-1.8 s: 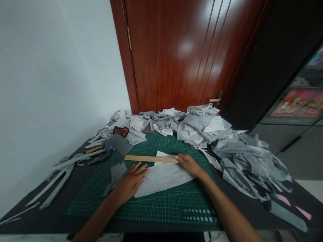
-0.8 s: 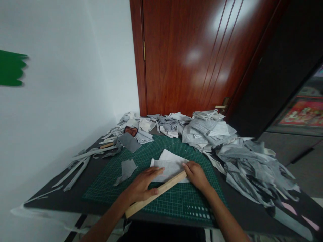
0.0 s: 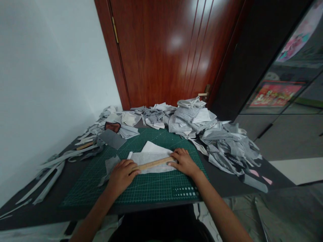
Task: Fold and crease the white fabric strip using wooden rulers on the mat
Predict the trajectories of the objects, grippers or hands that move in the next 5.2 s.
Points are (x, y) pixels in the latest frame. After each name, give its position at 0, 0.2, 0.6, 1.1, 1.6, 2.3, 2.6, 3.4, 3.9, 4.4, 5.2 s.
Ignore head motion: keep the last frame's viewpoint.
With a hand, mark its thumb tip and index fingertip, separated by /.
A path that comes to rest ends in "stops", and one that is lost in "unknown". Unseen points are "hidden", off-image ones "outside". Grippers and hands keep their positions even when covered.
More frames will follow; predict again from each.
wooden ruler: (151, 164) (153, 167) (160, 168) (158, 171) (160, 173) (162, 174) (160, 173) (165, 176) (163, 177) (157, 178) (154, 183)
long white fabric strip: (153, 159) (153, 159) (153, 159) (153, 159) (153, 159) (153, 159) (153, 159) (163, 157) (162, 161) (169, 170) (172, 174)
black scissors: hidden hidden hidden (227, 160) (200, 143) (184, 149) stops
left hand: (137, 169)/(138, 169) (137, 172)/(137, 174) (136, 176)/(142, 169) (133, 179)/(140, 176) (132, 179)/(138, 179) (135, 180)/(139, 178) (135, 180)/(142, 176) (138, 183)/(148, 181) (136, 180)/(140, 179) (132, 179)/(137, 178) (133, 183)/(136, 176)
right hand: (169, 164)/(170, 156) (171, 167)/(171, 160) (234, 162)/(231, 158) (234, 166)/(230, 162) (206, 153)/(206, 150) (198, 154)/(198, 149) (185, 160)/(184, 154) (196, 137)/(194, 137) (184, 148)/(183, 148) (186, 164)/(190, 154) (175, 186)/(170, 185)

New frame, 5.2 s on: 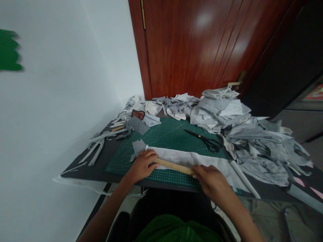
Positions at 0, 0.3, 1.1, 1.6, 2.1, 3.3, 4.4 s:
wooden ruler: (176, 167) (173, 161) (174, 162) (191, 163) (181, 163) (179, 164) (178, 163)
left hand: (156, 164)/(159, 158) (155, 161)/(158, 156) (154, 160)/(155, 156) (156, 166)/(159, 163) (151, 164)/(155, 156) (165, 164)/(169, 164) (175, 166)/(180, 164)
right hand: (196, 173)/(190, 171) (190, 163)/(187, 161) (194, 166)/(191, 162) (209, 166)/(206, 163) (195, 165)/(188, 161) (196, 167)/(191, 161) (196, 167)/(191, 162)

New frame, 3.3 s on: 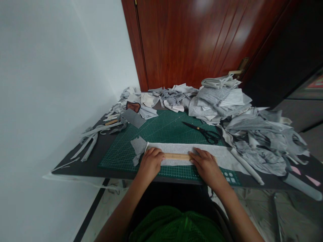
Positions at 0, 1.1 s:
left hand: (162, 158)/(166, 157) (172, 159)/(178, 157)

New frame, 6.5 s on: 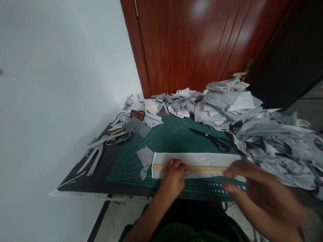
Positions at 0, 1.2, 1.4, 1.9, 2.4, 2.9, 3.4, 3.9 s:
wooden ruler: (191, 169) (190, 165) (189, 166) (186, 167) (185, 166) (187, 166) (186, 171) (177, 196)
left hand: (185, 172)/(188, 171) (178, 169)/(172, 157) (174, 170)/(168, 156) (169, 169)/(170, 168) (161, 165)/(164, 165) (166, 170)/(170, 165) (161, 165)/(160, 151) (159, 168)/(165, 155)

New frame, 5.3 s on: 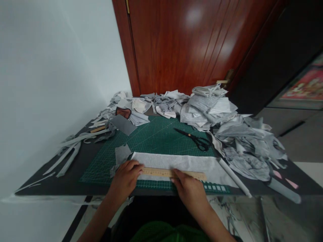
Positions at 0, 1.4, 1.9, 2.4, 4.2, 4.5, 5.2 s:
wooden ruler: (168, 173) (166, 171) (167, 171) (170, 176) (127, 228) (150, 223) (184, 212)
long white fabric strip: (182, 166) (182, 166) (182, 166) (182, 166) (138, 183) (148, 182) (173, 161)
pink tailor's chalk: (277, 174) hidden (231, 172) (189, 168) hidden hidden hidden
left hand: (138, 171)/(145, 168) (159, 172)/(159, 169) (160, 174)/(159, 174) (166, 183)/(163, 179) (137, 180)/(144, 177) (145, 171)/(144, 183) (135, 144)/(136, 146)
right hand: (175, 180)/(171, 170) (275, 170)/(270, 171) (237, 173)/(234, 166) (184, 175)/(184, 177) (149, 212)/(151, 188) (168, 205)/(161, 198) (205, 191)/(193, 188)

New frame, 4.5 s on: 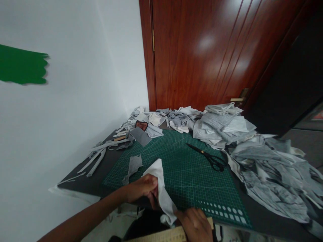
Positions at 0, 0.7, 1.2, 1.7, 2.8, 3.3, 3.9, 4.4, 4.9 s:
wooden ruler: (161, 237) (197, 232) (230, 192) (202, 185) (193, 180) (197, 182) stops
long white fabric strip: (163, 192) (186, 175) (184, 179) (185, 187) (188, 176) stops
left hand: (160, 181)/(157, 193) (152, 154)/(153, 156) (160, 183)/(158, 180) (163, 194)/(165, 178) (178, 177)/(181, 176) (177, 178)/(178, 179) (178, 179)/(177, 178) (177, 181)/(176, 179) (177, 183)/(177, 178)
right hand: (180, 223)/(173, 213) (219, 213)/(206, 208) (242, 193)/(232, 188) (219, 190)/(209, 186) (198, 186)/(202, 183) (212, 188)/(215, 185) (219, 188)/(222, 184) (218, 188)/(223, 185) (218, 187)/(225, 189)

